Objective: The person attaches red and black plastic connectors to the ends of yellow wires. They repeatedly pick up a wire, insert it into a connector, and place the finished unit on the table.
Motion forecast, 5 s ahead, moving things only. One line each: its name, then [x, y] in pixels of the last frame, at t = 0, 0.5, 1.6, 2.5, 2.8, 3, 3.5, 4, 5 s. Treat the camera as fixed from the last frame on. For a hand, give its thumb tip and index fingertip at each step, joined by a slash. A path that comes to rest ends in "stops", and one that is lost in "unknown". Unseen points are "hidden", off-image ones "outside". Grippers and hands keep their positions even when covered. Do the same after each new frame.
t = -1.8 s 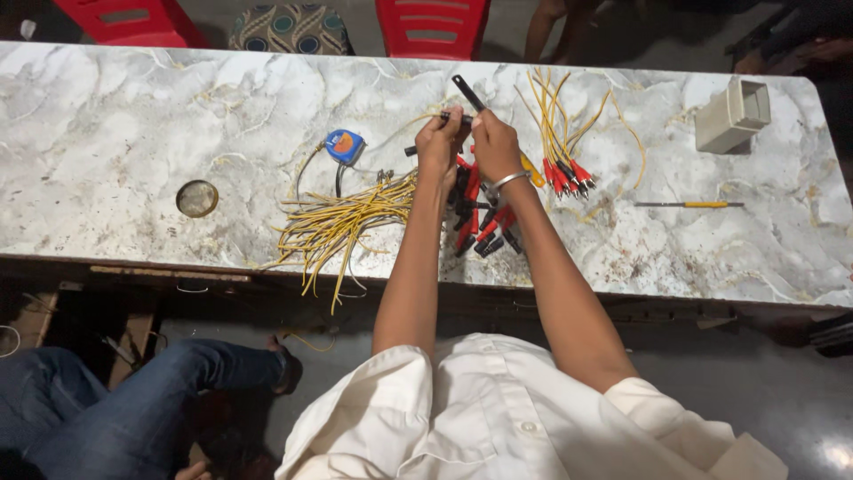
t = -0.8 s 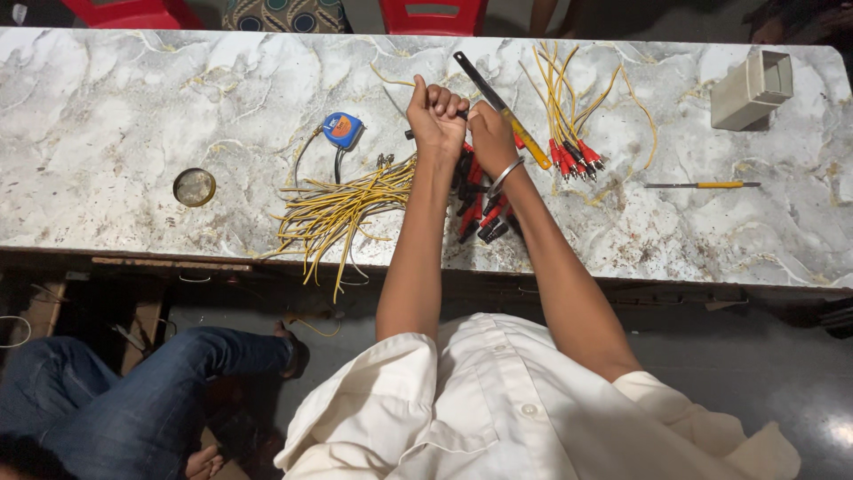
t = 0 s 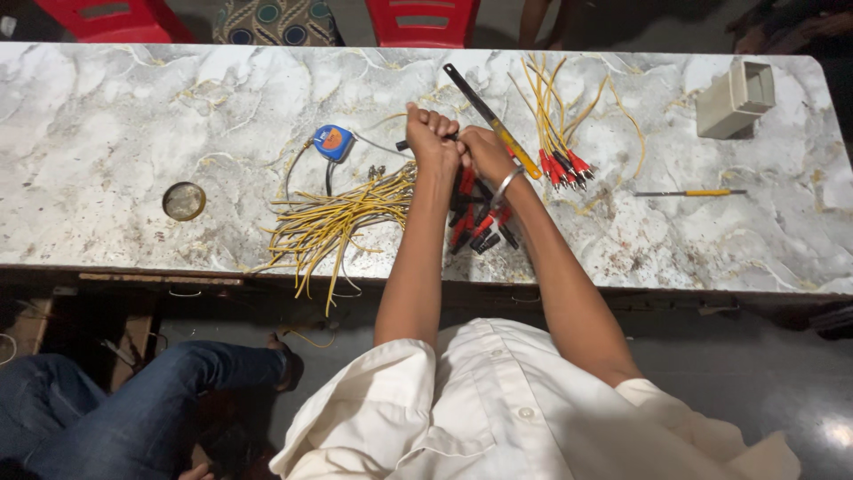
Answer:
yellow wire with black connector: [401, 115] [389, 105] [527, 99] [511, 117] stops
yellow wire with metal plug: hidden hidden hidden [384, 170] [378, 156] [379, 144] [419, 153] [408, 127] [457, 121]
black plastic connector sleeve: hidden hidden hidden hidden hidden [453, 173] [458, 142] [445, 139] [427, 138]
left hand: [402, 87]/[422, 113] [375, 81]/[397, 97] [400, 132]/[394, 136] [395, 161]/[389, 161] [385, 142]/[383, 147] [385, 126]/[382, 131] [432, 154]/[432, 156] [428, 121]/[427, 123] [441, 134]/[439, 139]
right hand: [449, 115]/[448, 136] [449, 128]/[465, 150] [552, 145]/[566, 144] [435, 201]/[444, 185] [430, 195]/[438, 188] [433, 172]/[437, 165] [457, 119]/[456, 109] [449, 119]/[452, 113] [469, 99]/[465, 107]

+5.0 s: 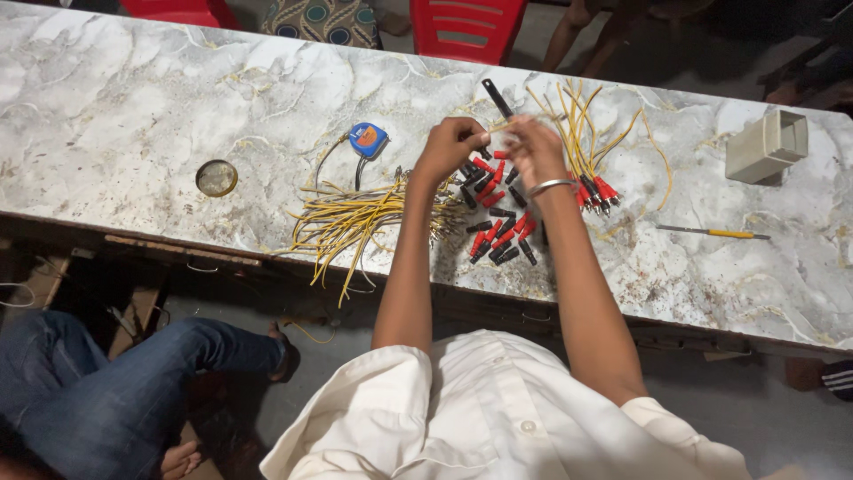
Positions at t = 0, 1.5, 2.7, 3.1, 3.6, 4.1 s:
yellow wire with metal plug: [507, 125] [557, 105] [485, 127] [476, 131] [422, 154] [410, 149]
black plastic connector sleeve: [475, 139] [464, 142] [533, 116] [509, 120] [493, 126] [487, 128]
left hand: [489, 137]/[485, 141] [473, 150]/[463, 132] [425, 148]/[420, 140] [505, 138]/[479, 64] [487, 130]/[487, 123] [481, 132]/[481, 128]
right hand: [523, 106]/[517, 113] [569, 87]/[566, 89] [550, 88]/[553, 100] [520, 96]/[523, 100] [512, 114]/[521, 93] [511, 117]/[506, 112]

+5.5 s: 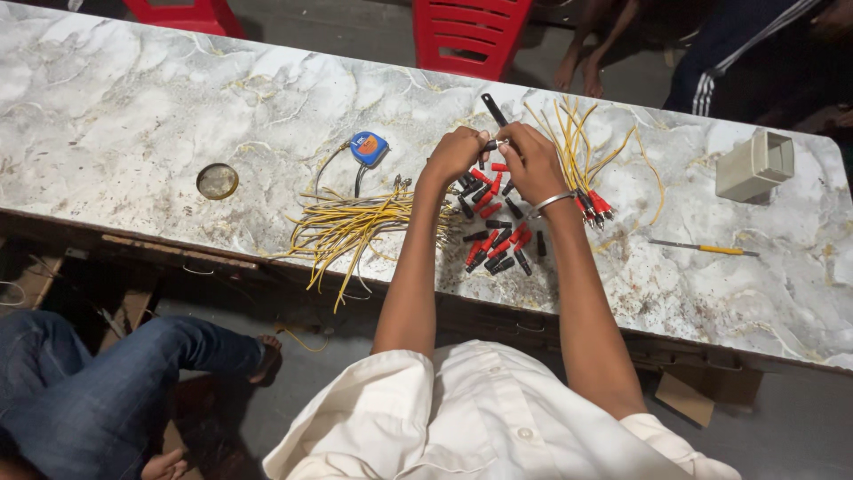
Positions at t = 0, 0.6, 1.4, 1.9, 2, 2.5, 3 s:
yellow wire with metal plug: [435, 157] [436, 155] [424, 144] [424, 140] [424, 136] [431, 130] [435, 139]
black plastic connector sleeve: [488, 145] [501, 128] [495, 130] [494, 133] [497, 131] [502, 126] [501, 125]
left hand: [486, 131]/[483, 158] [507, 139]/[504, 123] [486, 137]/[489, 134] [489, 138]/[493, 136] [487, 137]/[492, 135] [490, 136]/[498, 130] [491, 132]/[501, 128]
right hand: [503, 147]/[503, 138] [524, 119]/[520, 147] [506, 119]/[506, 133] [506, 117]/[507, 130] stops

